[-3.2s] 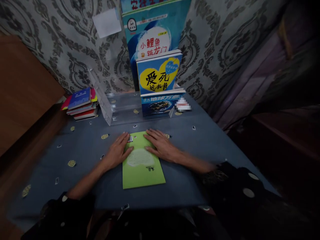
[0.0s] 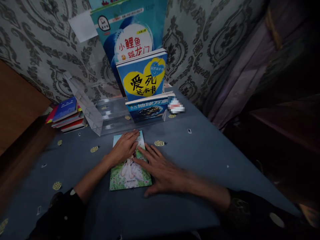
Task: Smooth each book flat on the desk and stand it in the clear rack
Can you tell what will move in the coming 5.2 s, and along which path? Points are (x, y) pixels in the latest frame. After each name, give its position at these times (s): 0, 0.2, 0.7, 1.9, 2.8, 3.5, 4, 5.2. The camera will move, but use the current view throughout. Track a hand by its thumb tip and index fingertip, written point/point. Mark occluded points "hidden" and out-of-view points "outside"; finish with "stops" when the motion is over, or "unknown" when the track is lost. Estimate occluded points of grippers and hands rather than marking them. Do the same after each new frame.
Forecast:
left hand: (137, 142)/(141, 134) (139, 140)/(144, 133) (138, 139)/(143, 131) (140, 181)/(152, 173) (110, 200)/(123, 187) (112, 154)/(118, 145) (114, 145)/(119, 138) (133, 140)/(139, 135)
right hand: (143, 198)/(131, 158) (144, 193)/(132, 158) (144, 188)/(133, 158) (147, 147)/(140, 145) (143, 158)/(137, 153) (144, 158)/(138, 153) (145, 158)/(138, 154) (146, 160)/(140, 156)

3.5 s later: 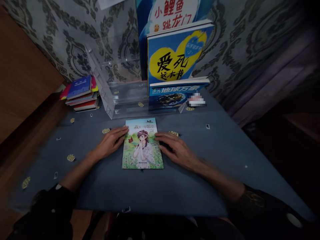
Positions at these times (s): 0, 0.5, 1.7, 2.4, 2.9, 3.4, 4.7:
left hand: (125, 137)/(131, 129) (127, 129)/(131, 124) (147, 127)/(154, 123) (131, 120)/(138, 117) (130, 122)/(137, 117) (130, 122)/(138, 118) (139, 124)/(147, 120)
right hand: (158, 145)/(152, 140) (159, 146)/(152, 141) (159, 147)/(153, 143) (156, 147)/(151, 137) (150, 128)/(148, 119) (150, 150)/(151, 132) (157, 170)/(149, 141)

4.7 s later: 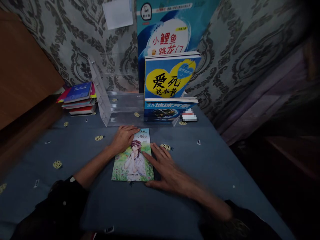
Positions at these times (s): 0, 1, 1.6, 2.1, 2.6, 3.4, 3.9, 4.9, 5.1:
green paperback with a girl on the cover: (134, 154) (134, 154) (130, 155) (132, 152) (138, 143) (138, 182) (140, 179) (143, 169) (138, 157)
left hand: (133, 134)/(141, 130) (123, 149)/(123, 137) (116, 134)/(121, 137) unknown
right hand: (146, 184)/(141, 152) (144, 179)/(143, 149) (142, 181)/(140, 150) (148, 162)/(149, 139) (151, 154)/(145, 147) (115, 173)/(109, 161) (138, 170)/(137, 150) (159, 167)/(156, 160) (156, 154)/(153, 146)

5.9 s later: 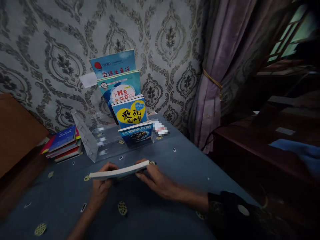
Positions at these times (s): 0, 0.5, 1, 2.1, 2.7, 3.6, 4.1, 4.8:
green paperback with a girl on the cover: (121, 172) (130, 153) (135, 127) (137, 132) stops
left hand: (112, 176)/(118, 175) (124, 152)/(121, 148) (125, 130)/(123, 129) (126, 135)/(122, 136) (124, 134)/(122, 135) (124, 135)/(123, 136) (124, 137)/(124, 137) (122, 142)/(122, 139)
right hand: (138, 175)/(136, 170) (145, 150)/(141, 146) (145, 130)/(145, 126) (150, 130)/(150, 125) (148, 126)/(146, 125) (149, 127)/(147, 127) stops

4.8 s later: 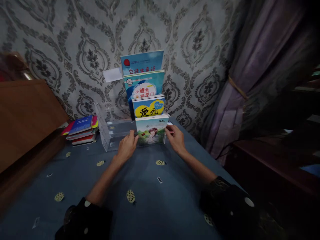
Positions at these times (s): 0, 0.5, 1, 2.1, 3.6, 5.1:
thin blue booklet with white lettering: (81, 125) (81, 125) (82, 124) (80, 124) (98, 180) (140, 188)
left hand: (136, 137)/(136, 134) (87, 134)/(87, 132) (86, 130)/(86, 127) (78, 135)/(81, 133) (96, 177)/(96, 170) (137, 176)/(133, 164)
right hand: (166, 129)/(163, 127) (165, 143)/(164, 139) (164, 146)/(163, 143) (163, 146)/(162, 146) (159, 152)/(155, 151) (143, 175)/(139, 169)

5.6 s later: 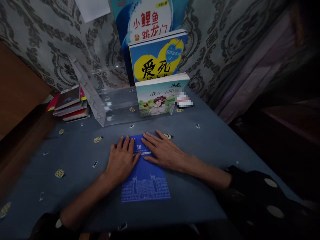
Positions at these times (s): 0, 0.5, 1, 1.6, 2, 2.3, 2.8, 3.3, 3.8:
left hand: (138, 151)/(133, 139) (140, 152)/(136, 138) (146, 157)/(151, 141) (150, 168)/(159, 153) (153, 171)/(160, 155) (152, 169)/(153, 148) (140, 166)/(133, 144) (133, 185)/(133, 157) (139, 184)/(147, 157)
right hand: (143, 158)/(139, 140) (148, 155)/(143, 138) (155, 140)/(145, 130) (154, 143)/(144, 133) (153, 145)/(145, 135) (152, 146)/(144, 136) stops

